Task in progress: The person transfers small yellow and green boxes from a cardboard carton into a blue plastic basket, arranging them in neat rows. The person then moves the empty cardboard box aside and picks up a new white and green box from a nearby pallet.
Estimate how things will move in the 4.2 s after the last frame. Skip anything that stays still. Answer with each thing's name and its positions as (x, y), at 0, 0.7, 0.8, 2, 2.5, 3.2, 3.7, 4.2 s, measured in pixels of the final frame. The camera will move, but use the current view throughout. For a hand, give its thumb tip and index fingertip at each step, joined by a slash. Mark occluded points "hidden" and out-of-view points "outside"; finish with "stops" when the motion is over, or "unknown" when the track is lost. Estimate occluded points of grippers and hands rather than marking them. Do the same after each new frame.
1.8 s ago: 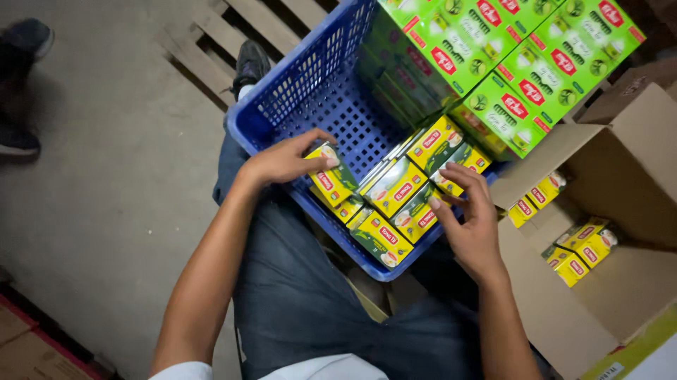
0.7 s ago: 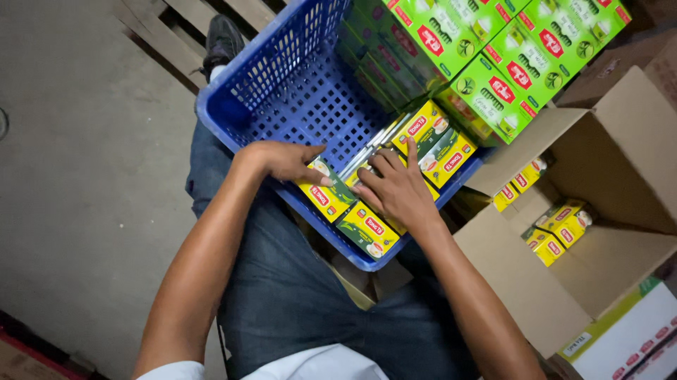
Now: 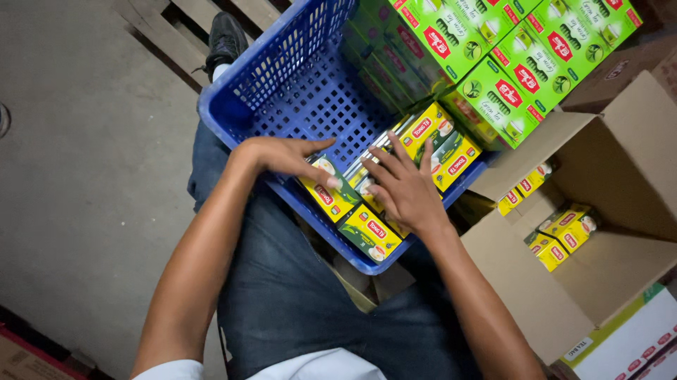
left hand: (337, 191)/(331, 147) (412, 99)/(395, 124) (424, 105)/(399, 125) (408, 124)/(397, 147) (351, 159)/(333, 155) (357, 193)/(347, 158) (350, 164)/(341, 151) (363, 159)/(349, 162)
right hand: (370, 193)/(363, 165) (433, 173)/(446, 148) (431, 176)/(446, 149) (396, 177)/(425, 153) (396, 183)/(427, 158) (394, 198)/(419, 175) (378, 201)/(407, 173) (373, 204)/(401, 173)

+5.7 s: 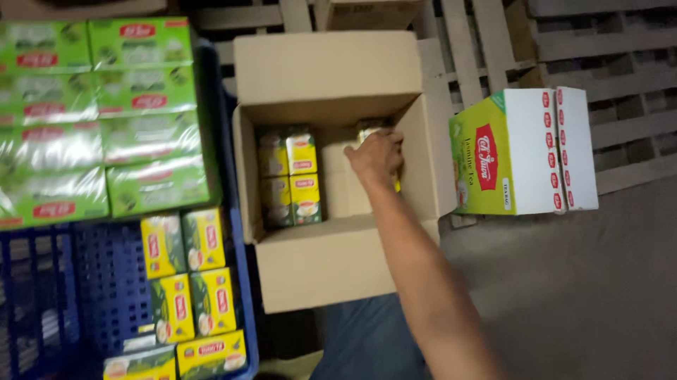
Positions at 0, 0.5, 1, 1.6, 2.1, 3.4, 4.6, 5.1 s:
small yellow and green tea box: (373, 135) (331, 143) (340, 161) (209, 317) (167, 254) (182, 233) stops
right hand: (348, 154)/(391, 136) (326, 157)/(349, 142) (339, 173)/(350, 142) (240, 325)/(216, 331) (219, 270)/(199, 238) (246, 242)/(245, 232) (270, 148)/(291, 159) (283, 162)/(312, 158)

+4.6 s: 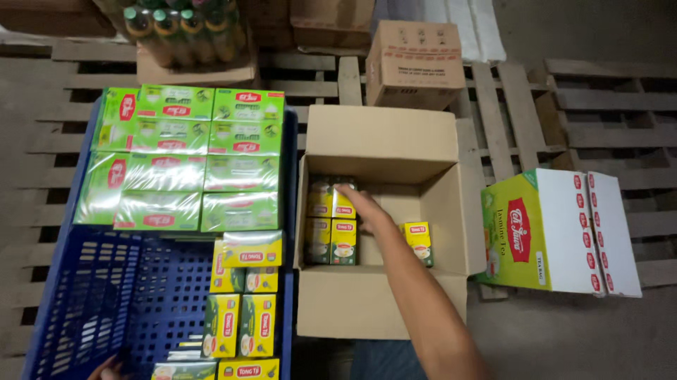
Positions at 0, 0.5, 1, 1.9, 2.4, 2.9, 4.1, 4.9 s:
small yellow and green tea box: (344, 201) (346, 201) (360, 194) (261, 327) (254, 299) (254, 289) stops
right hand: (330, 192)/(342, 204) (337, 205)/(359, 206) (354, 197)/(365, 202) (301, 286)/(283, 287) (258, 329)/(304, 276) (273, 326)/(297, 272) (383, 280)/(377, 270) (388, 236)/(403, 218)

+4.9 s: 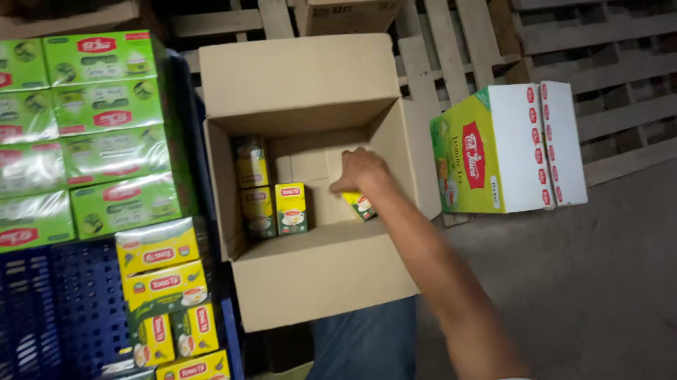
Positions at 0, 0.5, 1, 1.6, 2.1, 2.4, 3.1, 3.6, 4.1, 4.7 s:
small yellow and green tea box: (361, 202) (355, 203) (325, 174) (219, 348) (189, 343) (190, 324) (200, 312) (180, 331) stops
right hand: (334, 193)/(351, 168) (340, 205)/(353, 177) (332, 175)/(344, 155) (235, 362)/(233, 324) (220, 366)/(233, 303) (222, 346)/(234, 290) (227, 335)/(229, 283) (198, 350)/(222, 282) (224, 337)/(240, 286) (292, 191)/(313, 175)

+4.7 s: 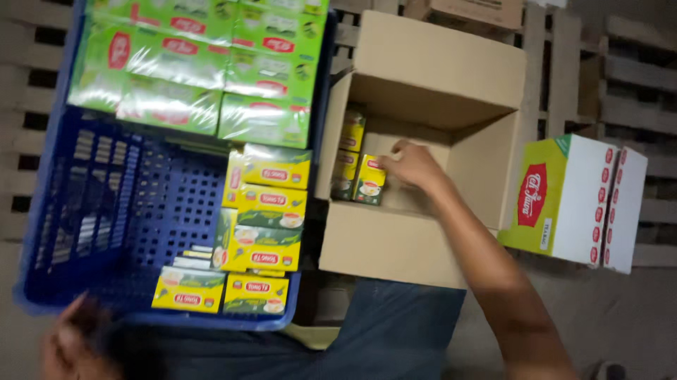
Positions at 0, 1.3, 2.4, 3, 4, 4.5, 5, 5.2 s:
small yellow and green tea box: (370, 178) (351, 189) (244, 305) (264, 287) (266, 278) (268, 279) (257, 293) (257, 293)
left hand: (57, 323)/(79, 296) (313, 296)/(270, 249) (252, 332)/(243, 290) (258, 320)/(225, 251) (247, 307)/(235, 244) (250, 308)/(229, 243) (210, 270)/(204, 218) (225, 231)/(216, 187)
right hand: (378, 163)/(394, 157) (368, 211)/(370, 176) (301, 285)/(314, 245) (261, 317)/(315, 255) (272, 300)/(312, 249) (277, 304)/(316, 252) (277, 312)/(313, 255) (290, 305)/(323, 251)

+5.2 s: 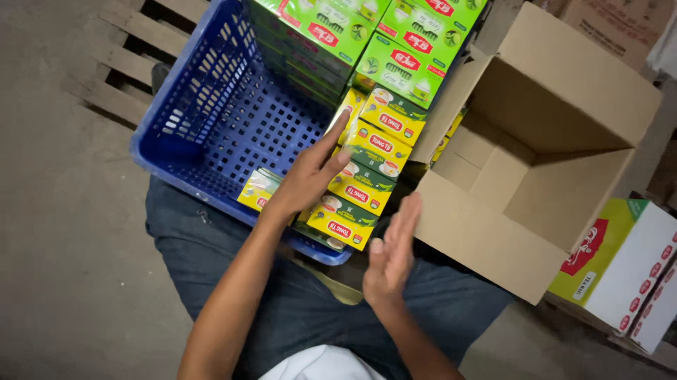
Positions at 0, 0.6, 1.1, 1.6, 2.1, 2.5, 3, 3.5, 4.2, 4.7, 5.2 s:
small yellow and green tea box: (454, 125) (454, 125) (451, 117) (459, 117) (507, 127) (451, 165) (318, 216) (272, 193) (294, 196) stops
left hand: (350, 158)/(349, 118) (302, 148)/(313, 124) (177, 180)/(185, 166) (165, 173)/(171, 158) (183, 176)/(189, 161) (217, 194)/(214, 175) (310, 242)/(298, 175) (275, 198)/(275, 158) (290, 201)/(295, 166) (287, 202)/(289, 170) (289, 200)/(299, 167)
right hand: (377, 246)/(421, 211) (477, 127)/(474, 131) (459, 106)/(443, 122) (458, 111)/(445, 120) (529, 118)/(494, 116) (463, 160)/(471, 154) (326, 212)/(336, 161) (341, 204)/(352, 173) (329, 218)/(346, 168) (337, 217)/(358, 166) (335, 215)/(358, 168)

